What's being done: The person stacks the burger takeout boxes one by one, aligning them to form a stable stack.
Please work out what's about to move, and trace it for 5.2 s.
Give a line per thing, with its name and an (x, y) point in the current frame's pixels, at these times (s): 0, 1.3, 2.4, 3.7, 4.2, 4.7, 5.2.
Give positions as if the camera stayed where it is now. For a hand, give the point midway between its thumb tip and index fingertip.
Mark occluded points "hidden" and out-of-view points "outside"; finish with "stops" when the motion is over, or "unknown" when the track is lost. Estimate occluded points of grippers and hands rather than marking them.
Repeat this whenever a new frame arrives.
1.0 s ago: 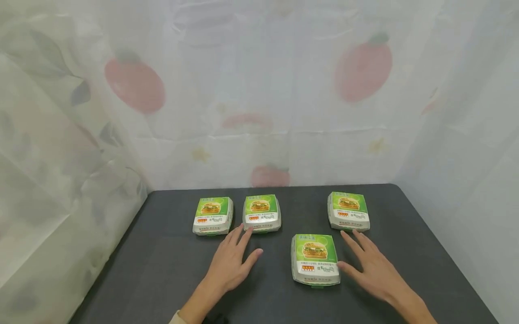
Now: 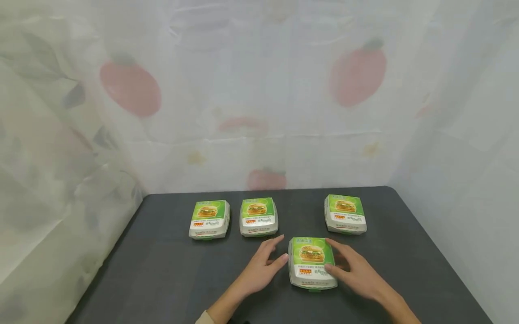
green and white burger box: (313, 263) (302, 261) (281, 270) stops
left hand: (281, 247) (282, 251) (263, 258) (265, 262) stops
right hand: (320, 253) (308, 252) (287, 259) (313, 237) (334, 221) (345, 211) (351, 208)

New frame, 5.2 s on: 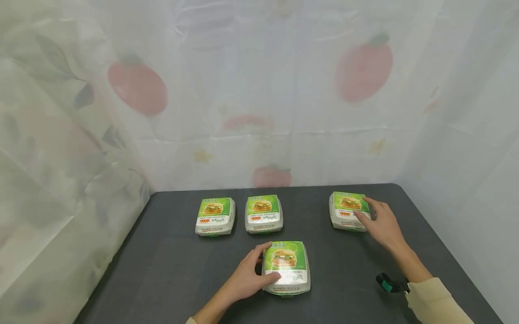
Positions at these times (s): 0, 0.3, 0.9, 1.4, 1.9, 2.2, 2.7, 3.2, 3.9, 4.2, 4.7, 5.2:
green and white burger box: (350, 212) (350, 211) (351, 212) (349, 211) (346, 207) (343, 205) (335, 208) (323, 216) (310, 232) (306, 240) (302, 244) (302, 244)
right hand: (356, 205) (356, 207) (356, 210) (356, 210) (354, 206) (352, 206) (344, 208) (332, 214) (318, 230) (314, 237) stops

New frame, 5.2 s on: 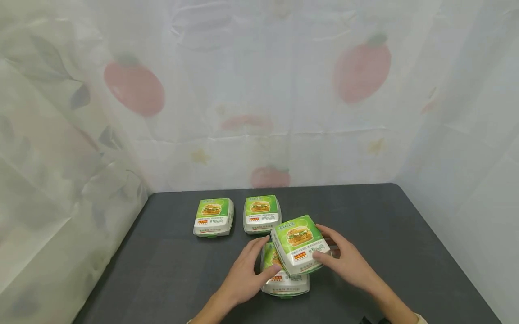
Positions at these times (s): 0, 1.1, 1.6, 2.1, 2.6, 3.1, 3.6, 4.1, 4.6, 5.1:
green and white burger box: (300, 245) (287, 250) stops
left hand: (270, 252) (266, 249) (264, 253) (253, 247) (243, 230) (219, 215) (208, 210) (202, 215) stops
right hand: (309, 240) (300, 248) (297, 252) stops

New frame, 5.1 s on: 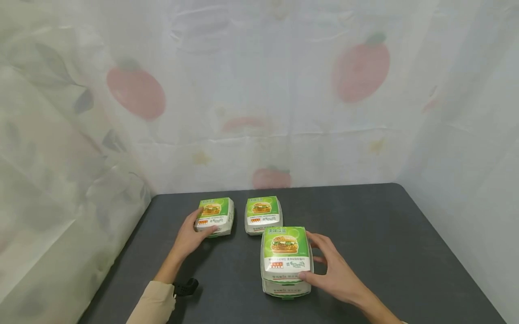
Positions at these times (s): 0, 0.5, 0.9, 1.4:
green and white burger box: (215, 217) (214, 212) (220, 209) (227, 208)
left hand: (202, 218) (202, 213) (208, 210) (215, 209)

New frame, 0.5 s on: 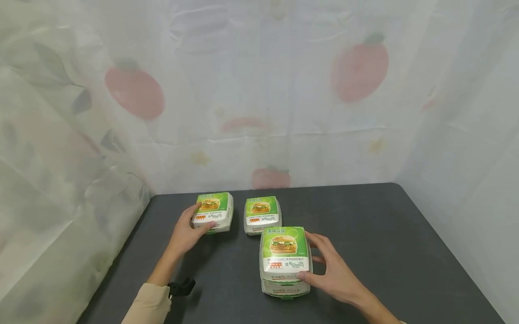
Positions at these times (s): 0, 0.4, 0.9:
green and white burger box: (213, 212) (219, 210) (226, 208)
left hand: (200, 213) (207, 210) (213, 209)

